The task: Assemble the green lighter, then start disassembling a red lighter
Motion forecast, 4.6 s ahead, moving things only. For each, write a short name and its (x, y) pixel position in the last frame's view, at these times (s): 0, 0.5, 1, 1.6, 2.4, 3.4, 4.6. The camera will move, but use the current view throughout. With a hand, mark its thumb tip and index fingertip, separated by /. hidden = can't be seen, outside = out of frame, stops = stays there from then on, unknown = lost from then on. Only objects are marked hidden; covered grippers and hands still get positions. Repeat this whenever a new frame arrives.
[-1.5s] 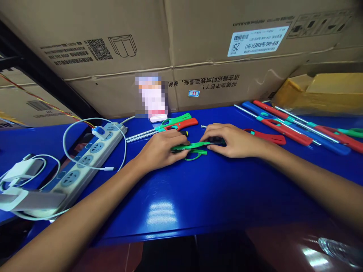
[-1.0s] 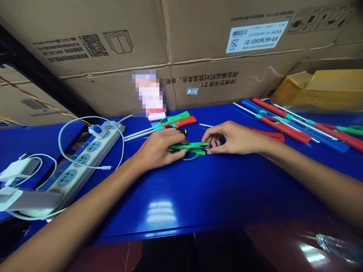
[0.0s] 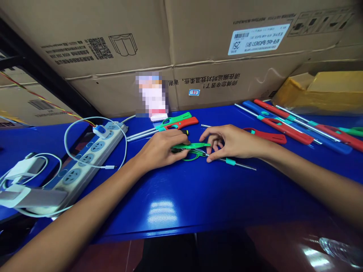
left hand: (189, 150)/(188, 149) (190, 149)/(188, 147) (185, 149)/(188, 147) (186, 148)/(187, 146) (185, 149)/(190, 147) (187, 152)/(199, 143) (187, 148)/(194, 143)
right hand: (206, 163)/(201, 144) (204, 153)/(204, 148) (202, 149)/(201, 149) (203, 147)/(201, 148) (204, 148)/(199, 141) (200, 147)/(202, 146) (201, 145)/(194, 142)

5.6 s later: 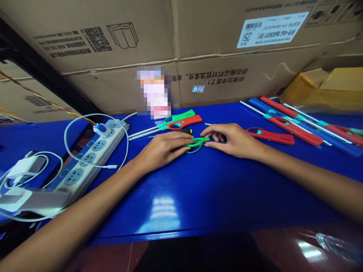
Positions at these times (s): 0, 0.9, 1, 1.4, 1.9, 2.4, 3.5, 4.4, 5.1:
green utility lighter: (197, 143) (195, 146) (195, 146) (195, 147) (195, 148) (194, 149) (196, 150) (195, 151) (194, 153)
left hand: (188, 150)/(197, 144) (190, 152)/(196, 141) (190, 152)/(197, 142) (192, 154)/(200, 140) (191, 154)/(199, 145) (187, 154)/(197, 146) (192, 158)/(196, 149) (193, 159)/(193, 152) (193, 161)/(193, 152)
right hand: (205, 145)/(202, 138) (207, 146)/(204, 144) (207, 146)/(204, 144) (207, 147)/(204, 144) (207, 150)/(204, 146) (205, 151)/(201, 146) (206, 149)/(204, 147) (203, 153)/(202, 148) (204, 154)/(200, 151)

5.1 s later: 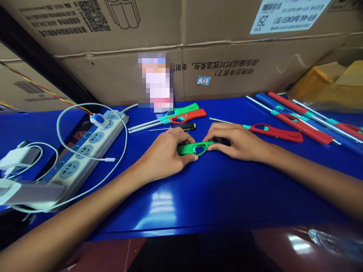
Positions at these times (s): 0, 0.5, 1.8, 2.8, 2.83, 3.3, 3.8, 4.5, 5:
left hand: (197, 157)/(196, 147) (197, 155)/(199, 149) (167, 155)/(184, 149) (176, 155)/(183, 145) (177, 155)/(184, 145) (180, 157)/(184, 147) (182, 159)/(180, 147) (184, 156)/(182, 147) (186, 156)/(181, 151)
right hand: (208, 149)/(204, 146) (208, 151)/(198, 145) (203, 154)/(196, 147) (203, 154)/(194, 145) (203, 154)/(194, 146) (202, 155)/(197, 149) (203, 155)/(196, 149) (205, 153)/(197, 152) (203, 156)/(195, 148)

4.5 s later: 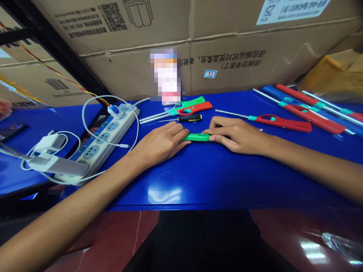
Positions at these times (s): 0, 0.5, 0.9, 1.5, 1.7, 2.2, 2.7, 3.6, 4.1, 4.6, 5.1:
left hand: (190, 142)/(188, 136) (192, 142)/(187, 139) (193, 142)/(187, 138) (198, 144)/(195, 141) (198, 145)/(194, 144) (196, 144)/(192, 141) (198, 146)/(193, 141) (191, 142)/(189, 137) (192, 143)/(192, 137) (195, 145)/(192, 140) (200, 146)/(195, 143)
right hand: (211, 139)/(202, 140) (209, 143)/(201, 136) (210, 138)/(205, 137) (207, 143)/(206, 142) (207, 145)/(208, 145) (207, 143)/(205, 139) (210, 140)/(208, 140) (213, 143)/(206, 131) (212, 139)/(207, 133) (215, 138)/(212, 137) (212, 141)/(208, 140)

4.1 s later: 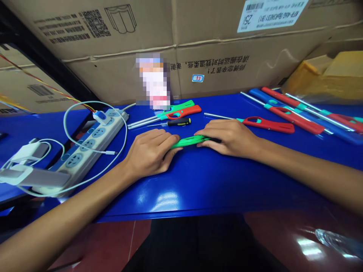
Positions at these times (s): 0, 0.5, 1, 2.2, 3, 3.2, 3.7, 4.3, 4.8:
left hand: (179, 148)/(179, 142) (182, 150)/(180, 145) (188, 151)/(182, 147) (189, 150)/(184, 146) (186, 144)/(187, 138) (188, 146)/(189, 138) (188, 150)/(189, 142) stops
right hand: (200, 144)/(195, 138) (203, 142)/(200, 141) (199, 145)/(197, 144) (200, 142)/(195, 140) (197, 147)/(189, 133) (198, 144)/(192, 136) (202, 142)/(194, 141) stops

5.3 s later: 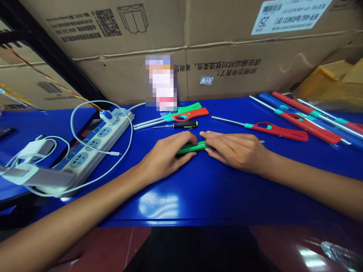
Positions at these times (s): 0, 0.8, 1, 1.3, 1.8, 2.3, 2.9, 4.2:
left hand: (193, 153)/(195, 147) (194, 153)/(194, 147) (195, 153)/(194, 149) (195, 153)/(203, 148) (194, 153)/(202, 147) (194, 153)/(198, 145) (195, 153)/(201, 149) (194, 153)/(199, 148)

